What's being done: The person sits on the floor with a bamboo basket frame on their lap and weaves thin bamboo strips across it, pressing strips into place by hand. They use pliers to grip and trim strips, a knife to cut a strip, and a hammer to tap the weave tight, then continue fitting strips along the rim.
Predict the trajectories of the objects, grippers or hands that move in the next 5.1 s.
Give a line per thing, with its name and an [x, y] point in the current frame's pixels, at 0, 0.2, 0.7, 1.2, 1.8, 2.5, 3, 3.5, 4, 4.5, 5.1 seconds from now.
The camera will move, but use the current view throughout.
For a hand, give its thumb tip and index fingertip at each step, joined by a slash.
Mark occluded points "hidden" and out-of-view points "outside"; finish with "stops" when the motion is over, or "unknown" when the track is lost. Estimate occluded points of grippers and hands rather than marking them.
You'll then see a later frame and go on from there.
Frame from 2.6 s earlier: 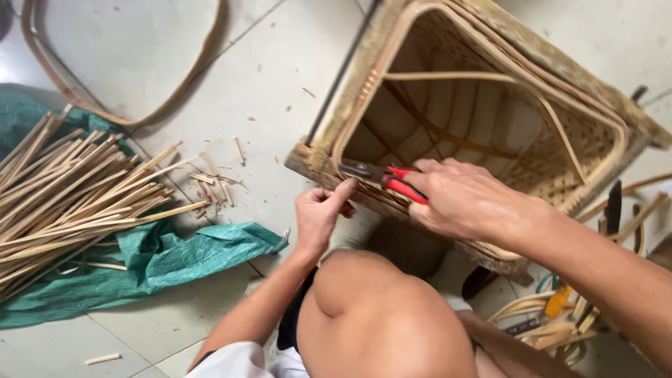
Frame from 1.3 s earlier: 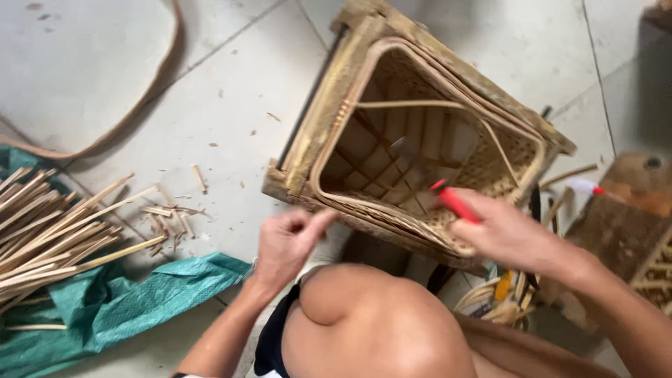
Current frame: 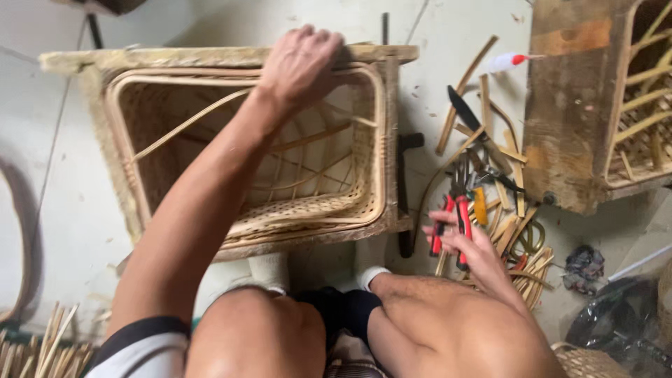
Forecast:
red-handled pliers: [455, 208] [448, 192] [430, 190] stops
wide curved bamboo strip: [485, 105] [485, 105] [485, 105] [485, 105] [475, 112] [529, 172] [270, 136] [283, 136] [272, 116] [272, 117] [254, 126]
left hand: [351, 70]/[334, 45] [351, 80]/[329, 51] [338, 104]/[327, 49] [138, 197]/[86, 180] [136, 219]/[125, 204] [148, 204]/[121, 190] [161, 199]/[120, 181] [162, 196]/[122, 179] [160, 180]/[111, 159] [164, 186]/[149, 149] [152, 212]/[124, 196]
right hand: [448, 237]/[436, 218] [432, 214]/[429, 206] [411, 216]/[424, 202] [487, 109]/[493, 99] [470, 122]/[479, 102] [574, 74]/[551, 90] [148, 128]/[132, 126] [156, 150]/[132, 142] [181, 144]/[160, 135] [188, 151]/[170, 145] unknown

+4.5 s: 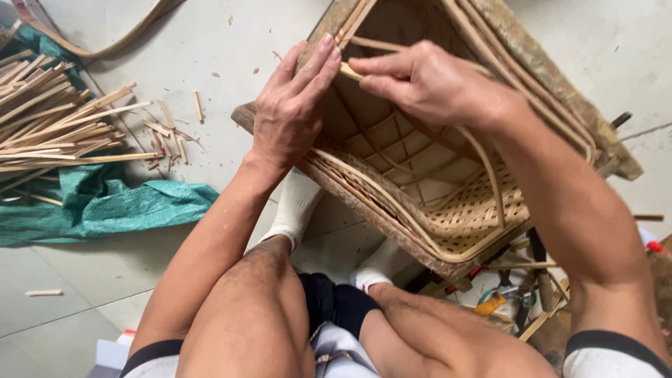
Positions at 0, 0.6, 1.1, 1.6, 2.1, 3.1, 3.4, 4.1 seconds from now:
wide curved bamboo strip: [452, 121] [435, 115] stops
thin curved bamboo strip: [520, 265] [520, 265] [538, 285] [571, 310] [453, 168] [438, 147] [404, 126] [434, 170]
left hand: [309, 86]/[339, 50] [274, 95]/[271, 62] [277, 104]/[264, 74] [281, 110]/[270, 65] [295, 106]/[282, 67] [310, 102]/[328, 75] [307, 102]/[323, 73] [401, 135]/[411, 67]

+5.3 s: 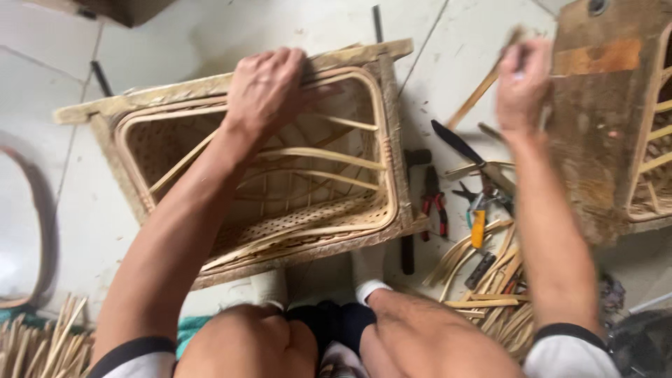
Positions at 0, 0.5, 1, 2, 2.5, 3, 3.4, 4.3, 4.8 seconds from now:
brownish curved bamboo strip: [486, 84] [432, 163] [386, 166] [388, 174] [385, 159] [393, 159] [387, 171] [389, 154] [389, 154]
left hand: [329, 96]/[292, 64] [335, 115]/[319, 63] [329, 251]/[333, 219] [329, 251]/[334, 228] unknown
right hand: [511, 37]/[511, 30] [443, 84]/[436, 61] [383, 74]/[377, 57] [378, 98]/[375, 74] [368, 98]/[369, 73] [366, 103]/[365, 86] [360, 112]/[353, 96] [431, 224]/[435, 210] [445, 222]/[453, 210]

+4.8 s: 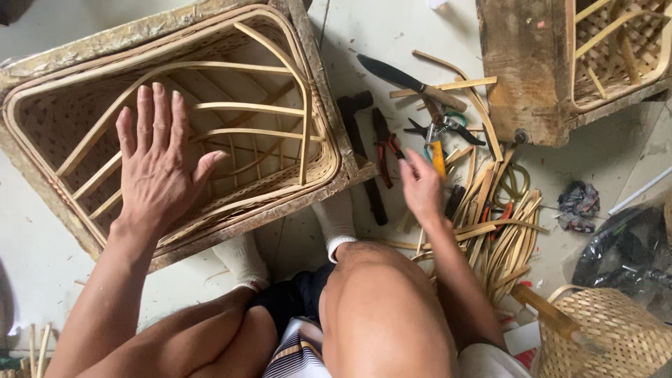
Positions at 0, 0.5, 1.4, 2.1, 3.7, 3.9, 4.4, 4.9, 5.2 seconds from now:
dark-tipped curved bamboo strip: [446, 65] [447, 63] [451, 99] [287, 119] [357, 83] [369, 99] [388, 123] stops
left hand: [220, 155]/[169, 94] [254, 239]/[235, 182] [247, 225]/[243, 188] [246, 219]/[243, 195] [202, 47]/outside [185, 54]/outside [122, 82]/[126, 61] [120, 84]/[126, 68] [121, 82]/[127, 62]
right hand: [403, 160]/[408, 147] [450, 59]/[457, 42] [434, 22]/[429, 1] [253, 42]/[246, 15] outside [415, 28]/[413, 10] [476, 98]/[477, 90] [414, 126]/[413, 122] [384, 147]/[397, 130]

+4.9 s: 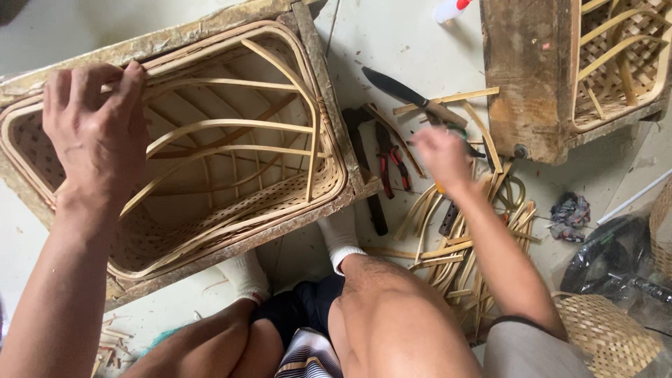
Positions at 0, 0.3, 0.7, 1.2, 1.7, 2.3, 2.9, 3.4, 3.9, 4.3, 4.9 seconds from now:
black-bladed knife: [413, 97] [413, 97] [413, 97] [395, 72] [260, 15] [190, 4] outside [433, 77] [404, 84] stops
left hand: [127, 101]/[133, 86] [128, 100]/[136, 81] [131, 89]/[140, 74] [130, 90]/[132, 67] [152, 62]/[131, 45] [150, 64]/[89, 18] [172, 69]/[117, 50] [211, 153]/[175, 107] [240, 247]/[212, 198] [242, 243]/[222, 213] [235, 251]/[224, 226]
right hand: [417, 139]/[416, 134] [387, 157]/[399, 141] [441, 137]/[459, 123] [408, 88]/[405, 74] [301, 25]/[300, 16] outside outside [431, 90]/[434, 64] [288, 228]/[272, 193] [263, 235]/[234, 209] [263, 241]/[240, 217]

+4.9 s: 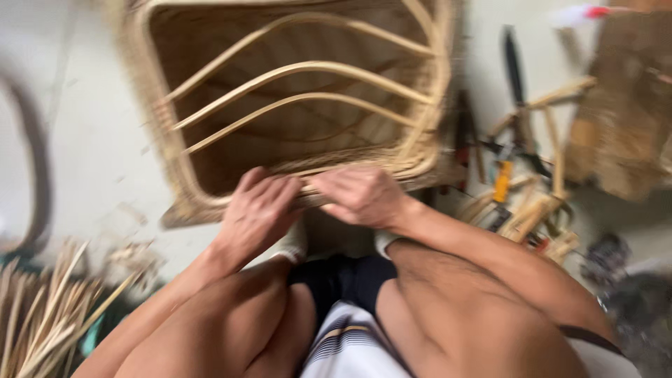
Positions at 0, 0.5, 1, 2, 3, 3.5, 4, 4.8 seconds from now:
flat yellow bamboo strip: [541, 103] [541, 103] [550, 98] [395, 101] [386, 87] [394, 95] [388, 104] [387, 78]
left hand: [298, 211]/[296, 183] [300, 212]/[296, 185] [301, 207]/[297, 179] [307, 210]/[305, 185] [349, 5]/outside unknown
right hand: [328, 208]/[315, 179] [468, 140]/[463, 131] [538, 112]/[530, 106] outside [369, 15]/outside [372, 17]/outside [363, 30]/outside [505, 75]/[507, 76]

